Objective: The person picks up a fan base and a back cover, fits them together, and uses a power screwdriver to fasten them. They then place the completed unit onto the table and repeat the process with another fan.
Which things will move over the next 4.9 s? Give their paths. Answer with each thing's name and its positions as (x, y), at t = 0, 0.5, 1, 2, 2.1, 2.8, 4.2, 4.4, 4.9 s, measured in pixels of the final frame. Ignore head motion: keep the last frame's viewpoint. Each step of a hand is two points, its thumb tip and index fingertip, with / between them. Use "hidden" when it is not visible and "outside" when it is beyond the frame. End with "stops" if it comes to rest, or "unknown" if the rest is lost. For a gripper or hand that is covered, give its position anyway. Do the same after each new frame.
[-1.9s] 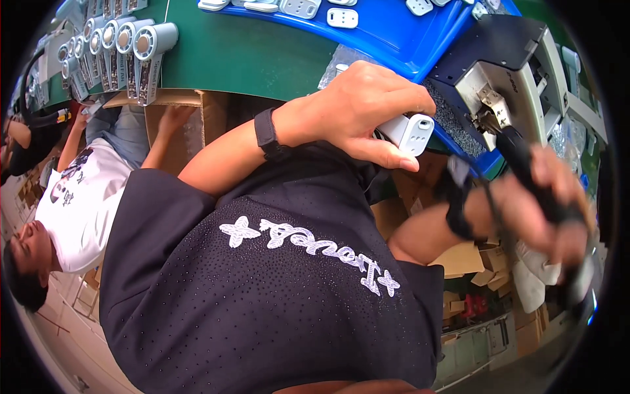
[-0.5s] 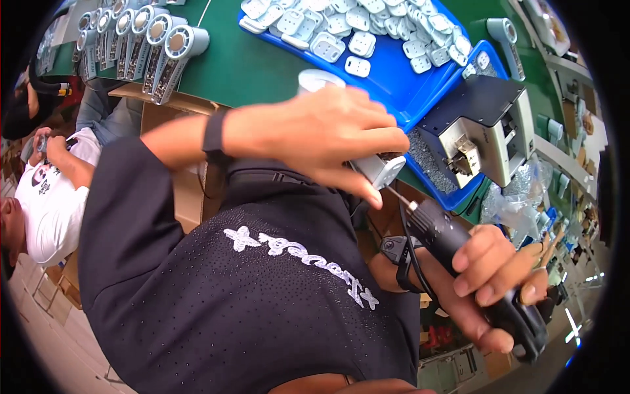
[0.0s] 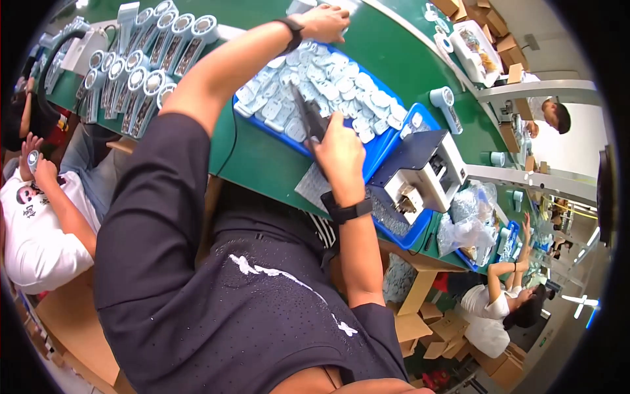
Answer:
black power screwdriver: (313, 126) (353, 129) (384, 190) (457, 237) (457, 243) (426, 263) (421, 272) (431, 264) (427, 227)
light blue handheld fan: (330, 10) (444, 120) stops
light blue handheld fan: (165, 98) (181, 124) (225, 168) (349, 210) (348, 210) (349, 214) (349, 215) (352, 212) (351, 116)
light blue back cover: (324, 146) (328, 147) (349, 194) (366, 225) (366, 224) (367, 225) (370, 227) (372, 219) hidden
left hand: (336, 40)/(343, 23) (170, 143)/(159, 132) (242, 169)/(208, 163) (362, 241)/(377, 216) (362, 241)/(377, 215) (363, 246)/(378, 217) (364, 249)/(381, 216) (367, 245)/(380, 213) (357, 46)/(369, 41)
right hand: (314, 137)/(339, 121) (332, 143)/(351, 133) (353, 192)/(366, 176) (469, 233)/(474, 218) (470, 243)/(474, 226) (455, 312)/(471, 269) (441, 323)/(462, 280) (450, 307)/(470, 267) (405, 206)/(425, 194)

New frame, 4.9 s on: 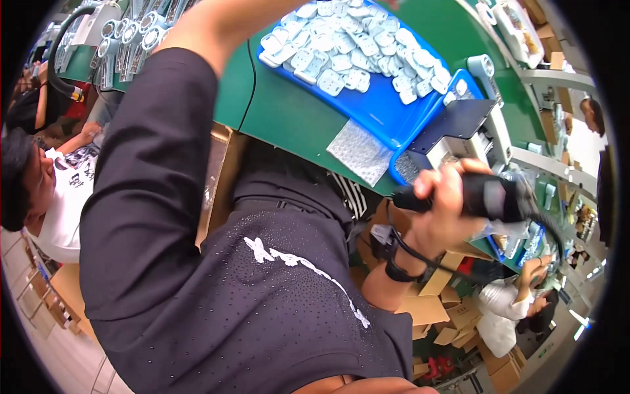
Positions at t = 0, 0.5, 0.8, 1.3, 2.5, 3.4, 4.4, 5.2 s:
black power screwdriver: (472, 197) (397, 60) (410, 73) (422, 147) (486, 245) (489, 232) (492, 234) (483, 207)
light blue handheld fan: (384, 65) outside stops
light blue handheld fan: (150, 47) (150, 47) (175, 73) (268, 96) (384, 168) (385, 173) (384, 173) (380, 175)
light blue back cover: hidden hidden (385, 81) (374, 160) (397, 180) (403, 183) stops
left hand: outside outside (176, 96)/(158, 84) (290, 123)/(273, 63) (391, 200)/(404, 169) (396, 205)/(409, 174) (394, 203)/(407, 171) (399, 200)/(411, 169)
right hand: (449, 169)/(472, 158) (395, 72)/(418, 71) (389, 76)/(410, 68) (374, 154)/(402, 107) (524, 286)/(545, 248) (522, 255)/(531, 225) (541, 272)/(547, 231) (532, 257)/(537, 207)

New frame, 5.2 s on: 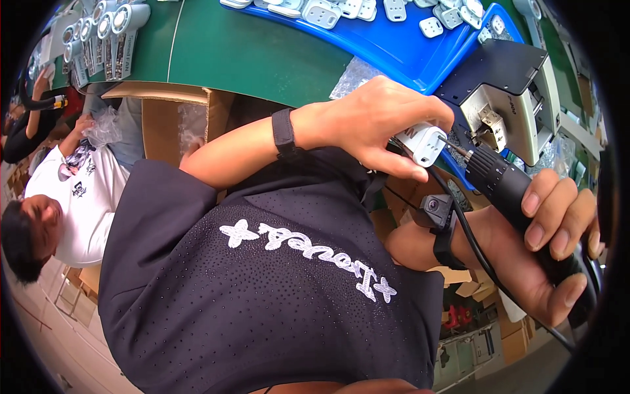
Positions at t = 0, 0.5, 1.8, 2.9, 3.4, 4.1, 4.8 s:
black power screwdriver: (532, 217) (534, 135) (488, 106) (513, 273) (516, 247) (546, 193) (529, 233)
light blue handheld fan: (402, 133) hidden (559, 45) stops
light blue handheld fan: (127, 36) hidden (272, 25) (404, 134) (407, 137) stops
light blue back cover: hidden hidden (419, 121) (423, 147) (431, 153) (432, 151) (428, 155)
right hand: (562, 314)/(590, 247) (515, 82)/(531, 64) (427, 120)/(448, 35) (534, 353)/(569, 296) (518, 361)/(573, 288) (575, 190)/(566, 170) (541, 341)/(583, 264)

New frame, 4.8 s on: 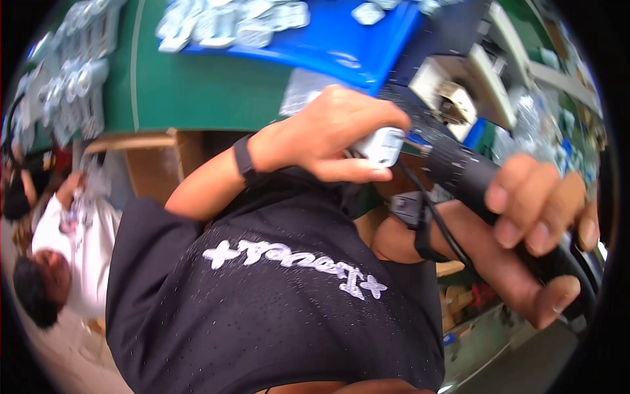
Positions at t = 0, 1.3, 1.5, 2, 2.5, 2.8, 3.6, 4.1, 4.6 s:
black power screwdriver: (507, 207) (444, 188) (426, 171) (399, 24) outside outside (384, 107) (537, 211) (502, 246)
light blue handheld fan: (359, 133) hidden outside hidden hidden hidden hidden hidden hidden
light blue handheld fan: (106, 14) (106, 14) (106, 14) (106, 14) (106, 14) (107, 26) (346, 118) (351, 101) (347, 106)
light blue back cover: hidden hidden hidden hidden hidden hidden (332, 132) (364, 123) (376, 124)
left hand: (381, 176)/(398, 128) outside outside (142, 39)/(116, 26) (130, 33)/(102, 29) (114, 56)/(93, 43) (317, 164)/(332, 85) (365, 156)/(384, 105) (369, 173)/(390, 106)
right hand: (545, 330)/(586, 228) (415, 181)/(438, 167) (391, 164)/(414, 151) (355, 23)/(386, 15) outside outside (340, 140)/(375, 69) (546, 193)/(552, 171) (545, 356)/(587, 284)

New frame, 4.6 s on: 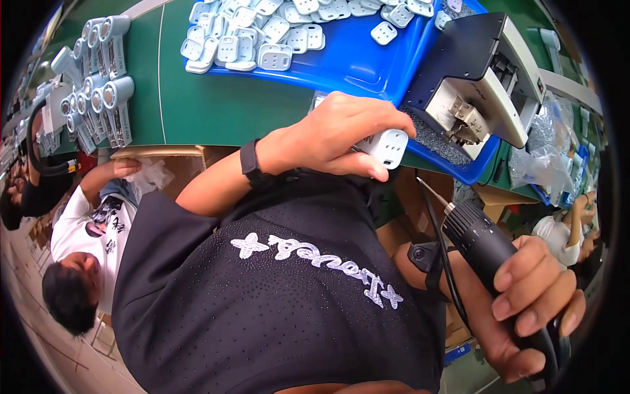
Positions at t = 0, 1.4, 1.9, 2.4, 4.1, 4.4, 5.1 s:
black power screwdriver: (497, 271) (532, 193) (504, 224) (520, 218) (502, 233) (450, 195) (554, 235)
light blue handheld fan: (362, 136) (363, 137) (364, 140) hidden (305, 127) (333, 38) outside
light blue back cover: (391, 149) (392, 150) (393, 150) hidden (331, 133) hidden hidden
right hand: (526, 381)/(575, 318) (563, 217)/(565, 182) unknown

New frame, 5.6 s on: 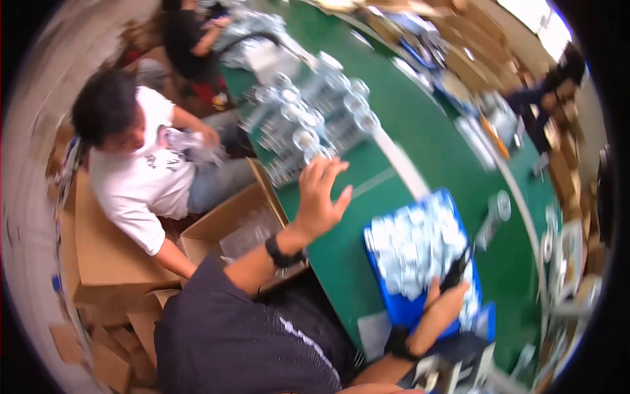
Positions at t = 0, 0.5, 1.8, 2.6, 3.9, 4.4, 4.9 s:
black power screwdriver: (451, 278) (446, 275) (424, 384) (398, 386) outside outside outside
light blue handheld fan: (307, 163) (297, 172) (370, 362) (379, 362) hidden (384, 366) (384, 364)
left hand: (348, 192)/(346, 167) (294, 193)/(290, 168) (346, 385)/(387, 334) (363, 386)/(394, 367) unknown
right hand: (438, 282)/(461, 282) (429, 277)/(448, 273) (390, 381)/(445, 344) (384, 375)/(409, 371) outside outside outside

